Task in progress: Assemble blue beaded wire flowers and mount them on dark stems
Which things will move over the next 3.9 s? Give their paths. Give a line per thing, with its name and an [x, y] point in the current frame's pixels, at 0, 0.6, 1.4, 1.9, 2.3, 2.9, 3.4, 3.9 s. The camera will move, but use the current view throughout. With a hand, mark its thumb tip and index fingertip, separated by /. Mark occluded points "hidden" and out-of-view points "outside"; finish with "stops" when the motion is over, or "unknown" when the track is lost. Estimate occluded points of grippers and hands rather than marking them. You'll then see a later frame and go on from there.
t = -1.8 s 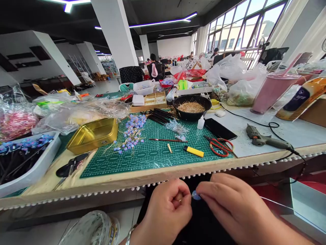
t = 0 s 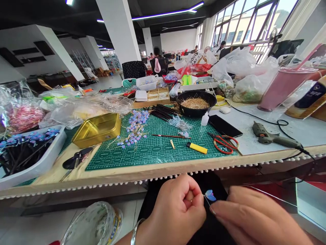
blue beaded flower on wire: [209, 195] [220, 212] [202, 175] [209, 180] [220, 199] [229, 207] [228, 207] [219, 195]
thin pale wrapping thread: [208, 203] [212, 199] [239, 183] [244, 188] [214, 194] [213, 190] [263, 188] [255, 193]
left hand: [198, 200]/[199, 205] [203, 213]/[205, 220] [194, 175]/[198, 181] [198, 180]/[193, 187] [204, 204]/[203, 206] [205, 209]/[209, 216] [202, 204]/[207, 211] [200, 193]/[207, 202]
right hand: [223, 203]/[213, 210] [207, 191]/[206, 206] [202, 196]/[193, 194] [203, 184]/[201, 181] [209, 175]/[206, 177] [209, 179]/[208, 188] [200, 190]/[203, 204] [205, 203]/[206, 221]

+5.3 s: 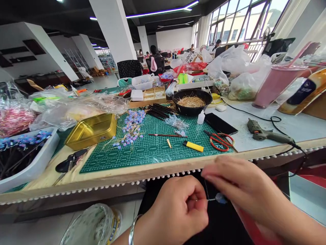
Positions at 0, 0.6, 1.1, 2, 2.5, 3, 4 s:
blue beaded flower on wire: [220, 198] [219, 201] [205, 171] hidden hidden [221, 152] [212, 174]
thin pale wrapping thread: [207, 189] [225, 181] [240, 175] hidden hidden hidden [279, 200]
pale blue beaded wire sprig: hidden hidden hidden hidden [173, 118] [166, 108] [201, 197]
left hand: [200, 204]/[200, 207] [197, 204]/[200, 208] [191, 174]/[196, 177] [171, 122]/[170, 122] [172, 123]/[172, 120] [175, 115]/[174, 120] [202, 201]/[206, 190]
right hand: [204, 176]/[201, 185] [223, 186]/[213, 194] [200, 193]/[192, 189] unknown

